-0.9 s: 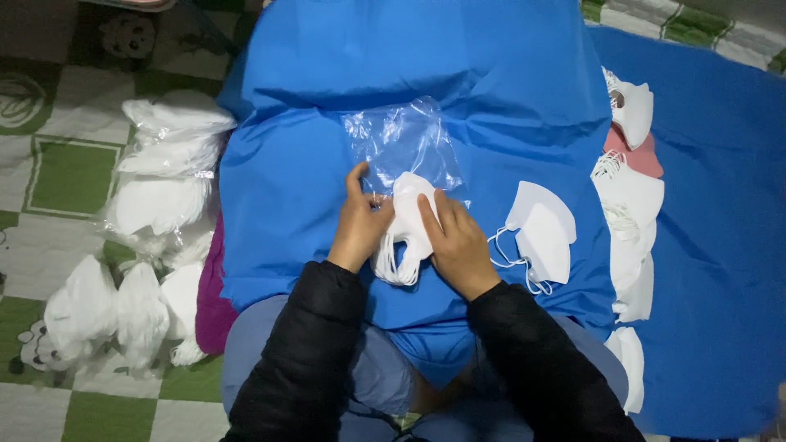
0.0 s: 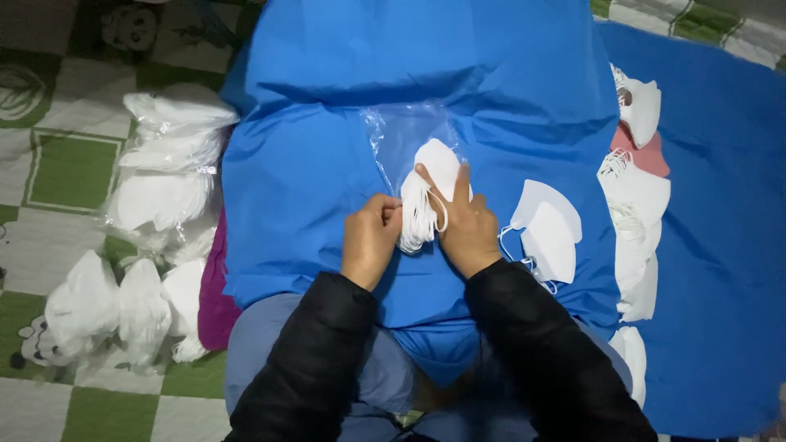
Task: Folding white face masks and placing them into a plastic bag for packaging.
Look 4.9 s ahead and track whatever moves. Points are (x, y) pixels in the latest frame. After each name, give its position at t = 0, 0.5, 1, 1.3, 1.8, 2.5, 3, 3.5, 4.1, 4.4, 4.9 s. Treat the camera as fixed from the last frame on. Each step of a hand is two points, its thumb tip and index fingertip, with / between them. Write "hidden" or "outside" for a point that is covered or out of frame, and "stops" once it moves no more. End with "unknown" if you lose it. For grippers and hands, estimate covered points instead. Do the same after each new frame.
stack of white face masks: (432, 190) (433, 192) (435, 195) (432, 190) (430, 190) (433, 175) (434, 168) (436, 165) (438, 170) stops
clear plastic bag: (414, 150) (416, 154) (415, 165) (411, 164) (413, 170) (426, 181) (428, 180) (431, 179) (430, 185) (433, 183) (433, 179)
left hand: (401, 213)/(399, 207) (402, 221)/(399, 200) (401, 235)/(394, 205) (406, 242)/(403, 210) (409, 243)/(394, 199) (399, 248)/(383, 192) (434, 211)/(426, 158) (397, 185)/(395, 180) (406, 208)/(414, 204) (415, 210)/(417, 205) (413, 215)/(410, 207)
right hand: (434, 190)/(419, 158) (436, 202)/(425, 172) (446, 203)/(418, 168) (424, 202)/(418, 163) (423, 211)/(417, 181) (424, 206)/(416, 176) (444, 235)/(436, 208) (448, 225)/(439, 201) (459, 250)/(453, 222) (453, 243)/(453, 208) (466, 249)/(449, 219)

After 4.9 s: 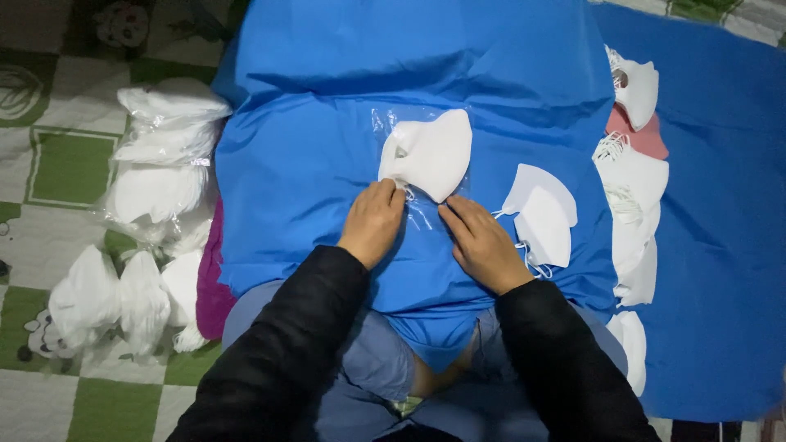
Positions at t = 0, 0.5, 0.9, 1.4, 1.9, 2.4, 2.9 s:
stack of white face masks: (429, 155) (428, 161) (425, 163) (425, 174) (440, 173) (139, 183) (145, 260)
clear plastic bag: (421, 165) (423, 162) (421, 164) (423, 174) (438, 173) (139, 185) (145, 260)
left hand: (402, 201)/(399, 193) (389, 195)/(382, 198) (384, 194)/(375, 201) (399, 200)/(376, 194) (408, 197)/(393, 186) (146, 265)/(123, 256) (167, 285)/(165, 286)
right hand: (457, 234)/(438, 204) (457, 202)/(453, 200) (451, 195)/(458, 192) (453, 202)/(459, 199) (477, 198)/(488, 196) (475, 193)/(466, 189) (598, 216)/(601, 206)

